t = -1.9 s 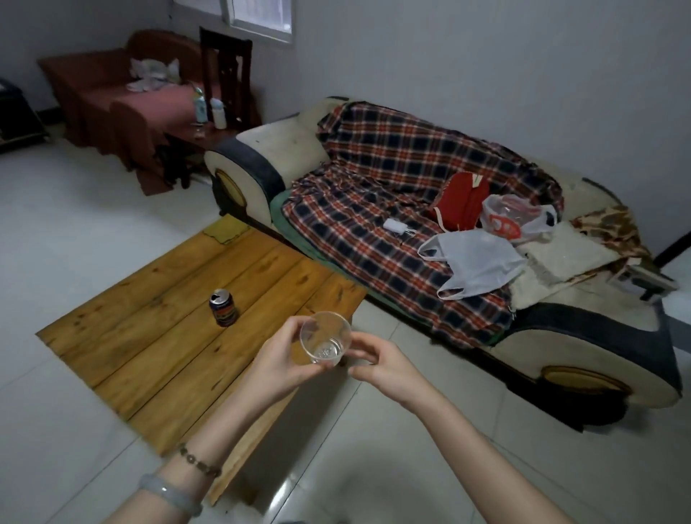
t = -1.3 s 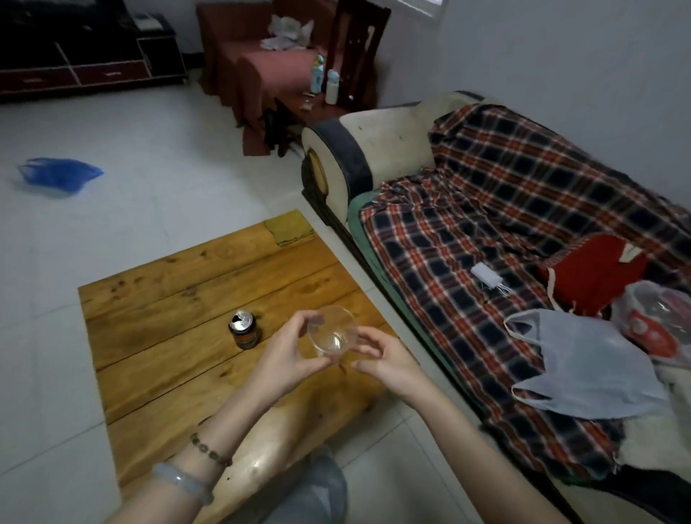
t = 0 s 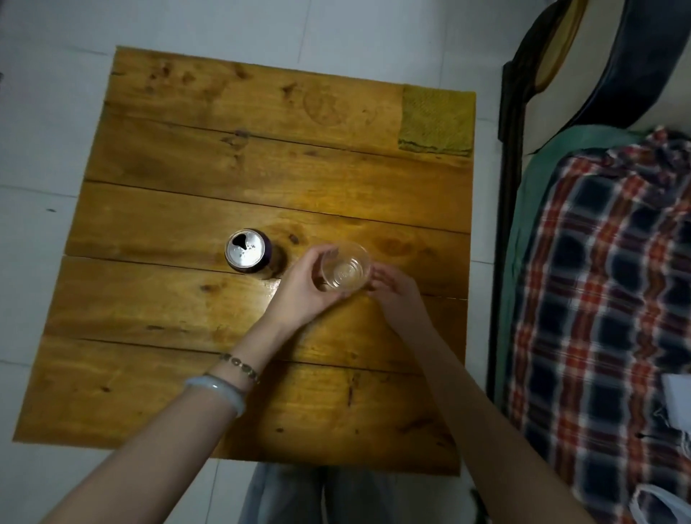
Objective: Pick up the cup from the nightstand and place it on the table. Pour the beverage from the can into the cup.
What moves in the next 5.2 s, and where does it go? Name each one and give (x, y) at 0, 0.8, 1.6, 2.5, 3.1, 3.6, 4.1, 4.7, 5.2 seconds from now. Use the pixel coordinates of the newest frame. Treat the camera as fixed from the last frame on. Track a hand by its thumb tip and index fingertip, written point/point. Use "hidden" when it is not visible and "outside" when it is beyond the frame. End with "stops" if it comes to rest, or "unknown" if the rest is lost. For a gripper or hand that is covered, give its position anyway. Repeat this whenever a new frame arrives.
blue Pepsi can: (249, 252) (249, 252) (249, 252) (258, 262) (276, 264) (392, 258) (406, 283) (394, 277) (389, 280)
left hand: (352, 296)/(336, 250) (347, 300)/(335, 251) (248, 278)/(216, 245) (271, 285)/(248, 238) (295, 300)/(240, 251) (393, 310)/(360, 254) (397, 319)/(385, 284) (381, 301)/(381, 278) (378, 301)/(379, 285)
right hand: (372, 298)/(362, 267) (379, 296)/(364, 266) (280, 273)/(279, 231) (284, 310)/(279, 260) (236, 296)/(286, 228) (355, 300)/(384, 229) (387, 308)/(395, 266) (383, 298)/(386, 270) (381, 303)/(389, 271)

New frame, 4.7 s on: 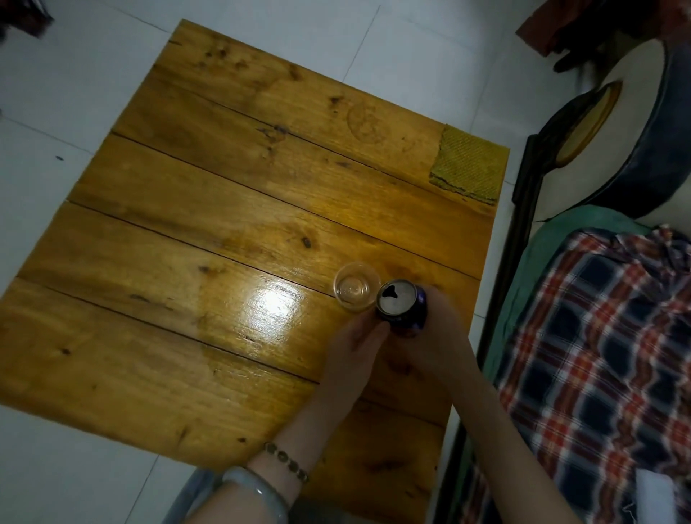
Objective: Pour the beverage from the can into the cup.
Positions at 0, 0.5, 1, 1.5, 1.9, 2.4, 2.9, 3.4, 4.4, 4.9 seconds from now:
blue Pepsi can: (402, 305) (395, 307) (393, 306) (390, 306) stops
left hand: (386, 324)/(391, 300) (383, 324)/(386, 308) (379, 325)/(391, 311) (377, 324)/(387, 311) (373, 325)/(385, 314) (373, 324)/(387, 311) (375, 324)/(387, 313) (374, 324)/(387, 313) (373, 324)/(386, 314) (371, 326)/(383, 319)
right hand: (387, 323)/(396, 295) (384, 327)/(398, 297) (382, 327)/(402, 292) (377, 325)/(400, 290) (372, 325)/(399, 288) (376, 321)/(401, 283) (377, 321)/(403, 285) (374, 323)/(402, 284) stops

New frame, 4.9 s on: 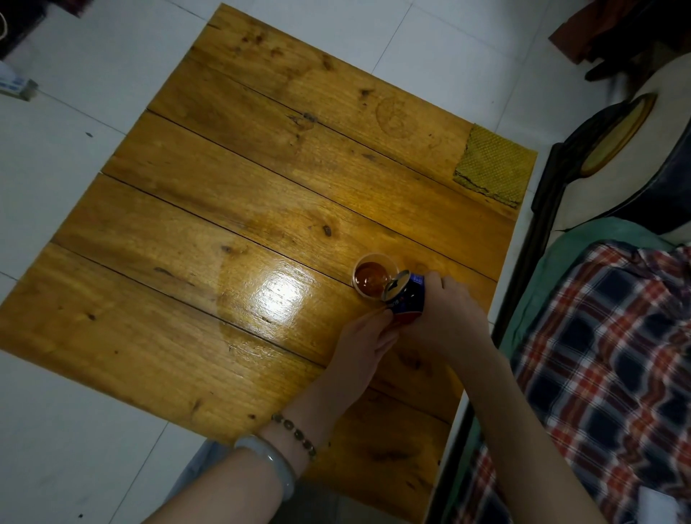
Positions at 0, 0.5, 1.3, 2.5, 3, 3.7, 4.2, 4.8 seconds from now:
blue Pepsi can: (405, 296) (406, 296) (406, 297) (404, 293) (403, 294) (380, 256) (283, 229) (287, 242)
left hand: (388, 316)/(400, 310) (388, 315)/(399, 308) (390, 315)/(404, 309) (389, 311)/(403, 308) (387, 312)/(402, 306) (347, 271)/(360, 247) (240, 244)/(254, 209) (256, 260)/(264, 229)
right hand: (391, 316)/(421, 279) (393, 316)/(421, 279) (392, 317)/(421, 277) (392, 314)/(419, 274) (392, 313)/(418, 274) (344, 284)/(376, 240) (252, 255)/(285, 208) (259, 260)/(286, 223)

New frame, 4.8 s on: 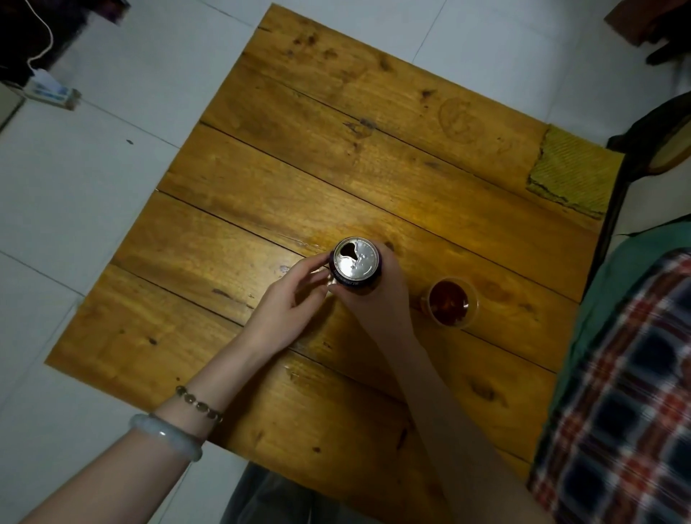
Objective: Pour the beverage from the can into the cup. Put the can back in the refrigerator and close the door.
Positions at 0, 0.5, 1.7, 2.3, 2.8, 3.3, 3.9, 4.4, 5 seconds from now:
blue Pepsi can: (356, 266) (358, 269) (84, 385) hidden hidden hidden hidden hidden hidden
left hand: (325, 287)/(335, 254) (363, 302)/(345, 250) (193, 481)/(49, 319) unknown
right hand: (327, 286)/(355, 245) (371, 308)/(369, 269) (276, 353)/(239, 345) unknown

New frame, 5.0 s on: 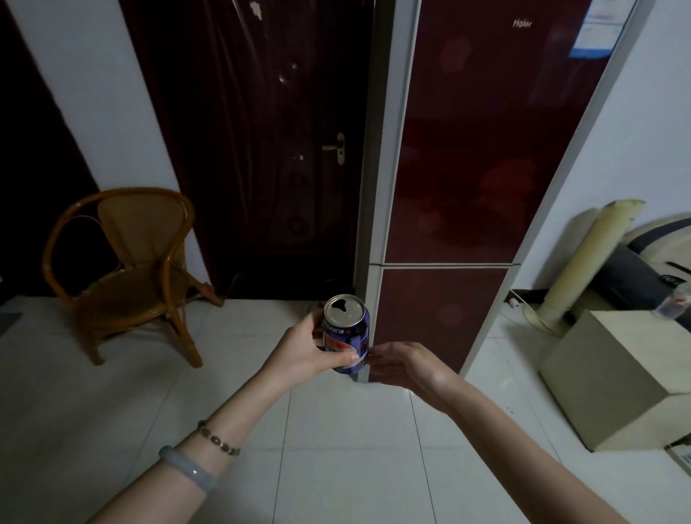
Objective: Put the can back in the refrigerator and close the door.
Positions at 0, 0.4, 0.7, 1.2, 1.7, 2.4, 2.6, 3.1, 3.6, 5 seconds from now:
blue Pepsi can: (345, 333) (344, 254) (345, 210) (348, 172) (350, 155) (347, 160) (344, 158) (384, 175) (473, 201) outside
dark red upper refrigerator door: (486, 130) (486, 130) (486, 130) (486, 130) (486, 130) (486, 130) (496, 123) (499, 154) (611, 167) outside
left hand: (355, 357)/(341, 314) (350, 271)/(343, 243) (347, 222)/(346, 205) (346, 179)/(352, 169) (350, 162)/(355, 152) (348, 170)/(351, 156) (344, 164)/(351, 155) (378, 193)/(387, 173) (463, 212)/(480, 205) outside
right hand: (379, 351)/(365, 359) (367, 272)/(356, 280) (363, 226)/(353, 228) (363, 188)/(354, 189) (371, 167)/(369, 165) (386, 175)/(380, 169) (396, 182)/(388, 173) (424, 213)/(421, 200) (526, 268)/(542, 239) outside

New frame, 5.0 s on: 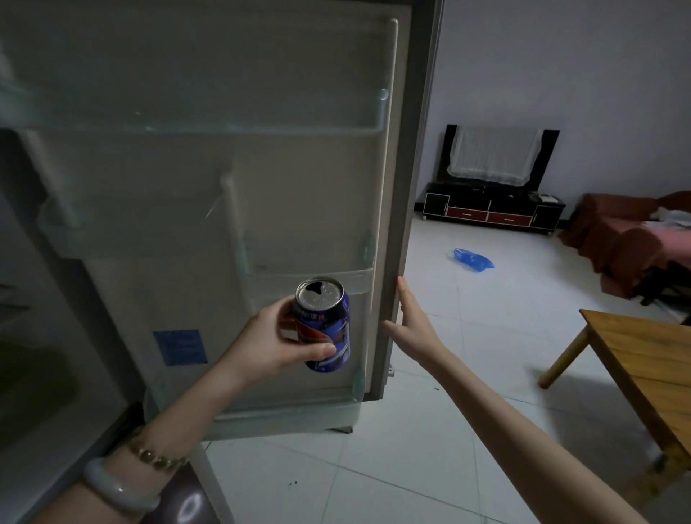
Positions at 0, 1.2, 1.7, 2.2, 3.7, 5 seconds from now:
blue Pepsi can: (323, 323) (347, 258) (341, 240) (346, 193) (312, 199) (334, 210)
dark red upper refrigerator door: (238, 205) (237, 195) (234, 189) (252, 182) (252, 182) (326, 196)
left hand: (333, 353)/(324, 309) (358, 276)/(330, 261) (350, 257)/(324, 242) (341, 212)/(334, 198) (319, 213)/(275, 187) (370, 258)/(353, 228)
right hand: (380, 322)/(396, 276) (356, 258)/(358, 226) (350, 253)/(353, 222) (357, 201)/(349, 176) (332, 203)/(322, 187) (404, 248)/(392, 218)

